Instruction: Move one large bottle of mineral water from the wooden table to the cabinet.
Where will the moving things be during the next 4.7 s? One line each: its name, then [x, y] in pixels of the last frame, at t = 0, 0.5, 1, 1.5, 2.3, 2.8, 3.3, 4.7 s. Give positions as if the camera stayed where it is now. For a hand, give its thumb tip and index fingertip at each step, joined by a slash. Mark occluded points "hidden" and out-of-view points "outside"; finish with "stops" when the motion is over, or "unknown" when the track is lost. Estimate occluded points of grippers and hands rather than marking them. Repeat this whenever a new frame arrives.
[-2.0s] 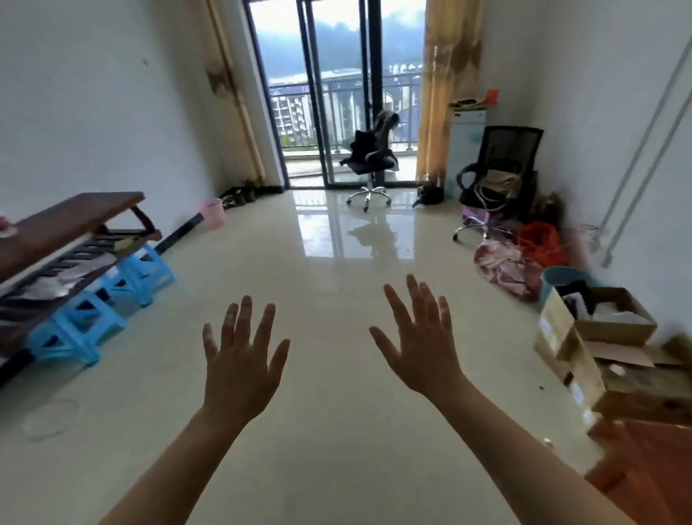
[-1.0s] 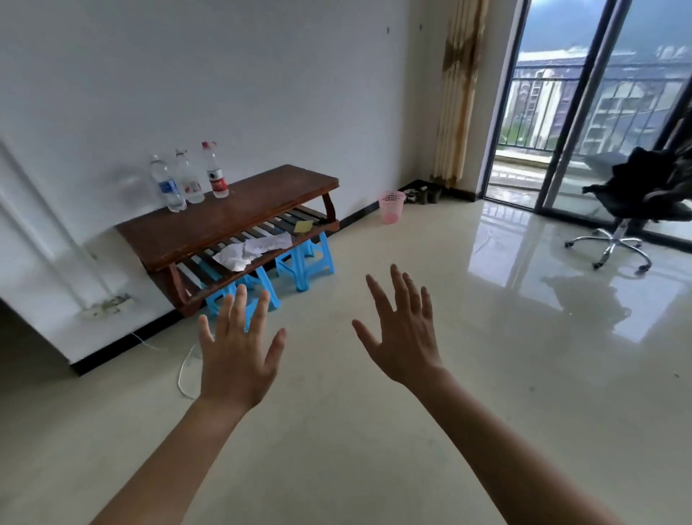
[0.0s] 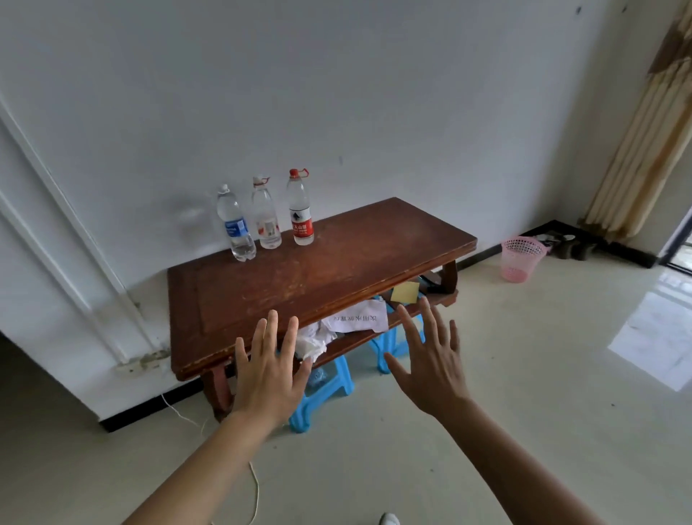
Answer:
large water bottle with red cap and red-white label: [301, 209] [301, 209] [301, 209] [302, 209] [345, 254] [348, 261] [348, 262] outside
left hand: [309, 356]/[290, 327] [299, 238]/[282, 226] [287, 208]/[272, 200] [295, 221]/[279, 210] [345, 242]/[341, 229] [339, 247]/[335, 227] [339, 249]/[333, 227] [606, 375]/[670, 342]
right hand: [383, 352]/[402, 305] [343, 237]/[347, 206] [309, 194]/[304, 169] [294, 177]/[294, 172] [381, 226]/[377, 226] [363, 245]/[351, 223] [362, 247]/[352, 225] [671, 458]/outside

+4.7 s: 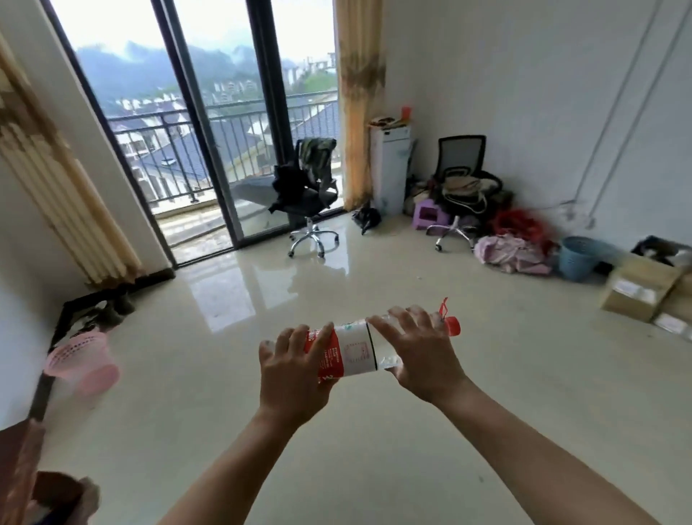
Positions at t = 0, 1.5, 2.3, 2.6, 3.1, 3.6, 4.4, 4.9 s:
large water bottle with red cap and red-white label: [359, 347] outside outside outside outside outside outside outside
left hand: [335, 388]/[325, 333] outside outside outside outside outside outside outside
right hand: [396, 383]/[375, 324] outside outside outside outside outside outside outside

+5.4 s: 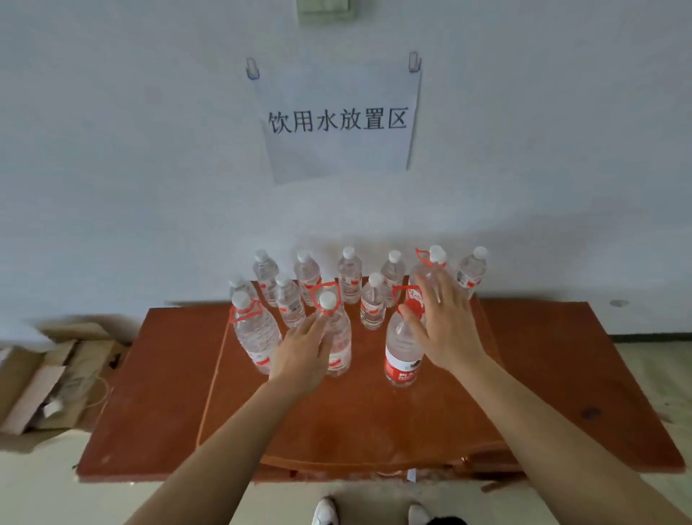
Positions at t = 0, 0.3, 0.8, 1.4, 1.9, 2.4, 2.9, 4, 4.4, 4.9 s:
left hand: [331, 330]/[327, 310] [247, 398]/[214, 374] unknown
right hand: [402, 305]/[416, 271] [327, 342]/[328, 290] unknown

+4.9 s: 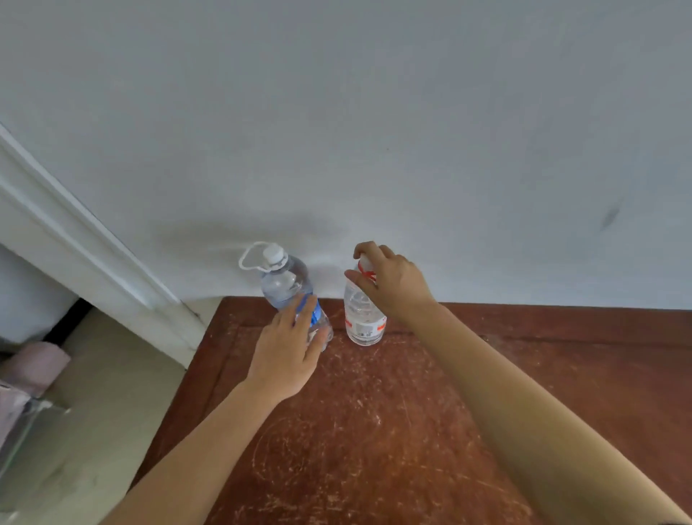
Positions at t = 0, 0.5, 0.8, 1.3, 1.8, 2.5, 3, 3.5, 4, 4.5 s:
large water bottle with white cap and red handle: [365, 306] [426, 343] [437, 371] [427, 373] [427, 398] outside hidden hidden hidden hidden
left hand: [326, 325]/[313, 295] [399, 359]/[406, 307] [415, 374]/[431, 328] [411, 390]/[415, 330] [401, 420]/[406, 362] outside unknown
right hand: [349, 272]/[359, 258] [477, 375]/[482, 341] [493, 417]/[496, 377] [449, 393]/[464, 341] [450, 420]/[458, 369] outside unknown

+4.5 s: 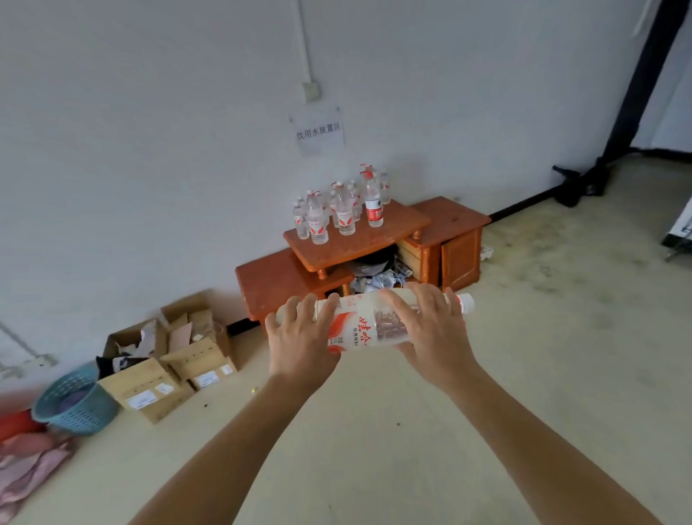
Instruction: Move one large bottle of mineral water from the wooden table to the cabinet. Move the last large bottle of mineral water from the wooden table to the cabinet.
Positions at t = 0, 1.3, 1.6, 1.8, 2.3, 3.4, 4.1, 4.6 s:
large water bottle with white cap and red handle: [370, 320] [426, 149] [424, 140] [418, 145] [412, 164] [402, 161] [409, 154] hidden
left hand: [344, 359]/[330, 303] [417, 165]/[412, 145] [412, 161]/[406, 143] [409, 165]/[401, 150] [411, 181]/[398, 175] [396, 184]/[395, 191] [373, 179]/[360, 189] [403, 176]/[391, 171]
right hand: [396, 347]/[388, 291] [437, 170]/[434, 145] [433, 159]/[428, 136] [426, 162]/[422, 143] [426, 142]/[428, 151] [399, 165]/[397, 167] [380, 169]/[367, 163] [372, 183]/[348, 168]

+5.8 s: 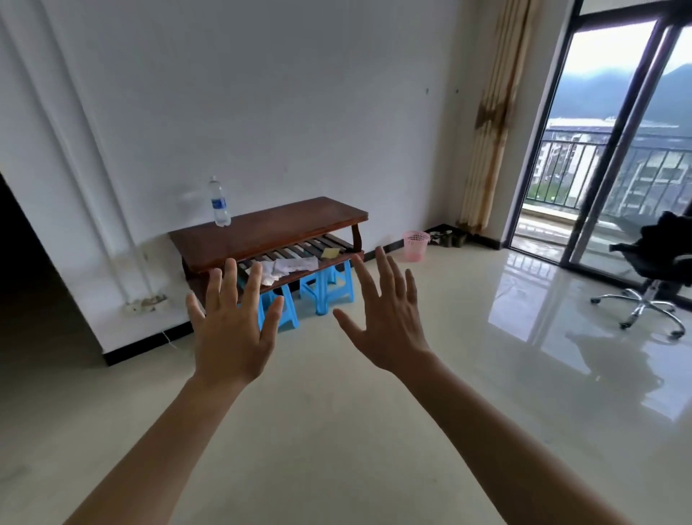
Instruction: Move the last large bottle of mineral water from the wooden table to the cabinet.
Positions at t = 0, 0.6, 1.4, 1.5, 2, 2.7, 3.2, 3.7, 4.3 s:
large water bottle with blue label: [218, 202] [218, 202] [218, 202] [218, 202] [218, 202] [220, 203] [251, 219] [255, 231] [253, 234]
left hand: [278, 298]/[255, 269] [292, 195]/[279, 181] [235, 175]/[220, 168] [231, 171]/[216, 166] [227, 181]/[215, 177] [209, 199]/[196, 199] [242, 210]/[237, 205] [246, 218]/[244, 210] [243, 221]/[243, 211]
right hand: [337, 309]/[358, 255] [328, 202]/[339, 174] [262, 175]/[265, 158] [257, 171]/[261, 155] [252, 178]/[254, 163] [211, 180]/[213, 178] [259, 194]/[262, 194] [264, 206]/[276, 209] [262, 219]/[257, 207]

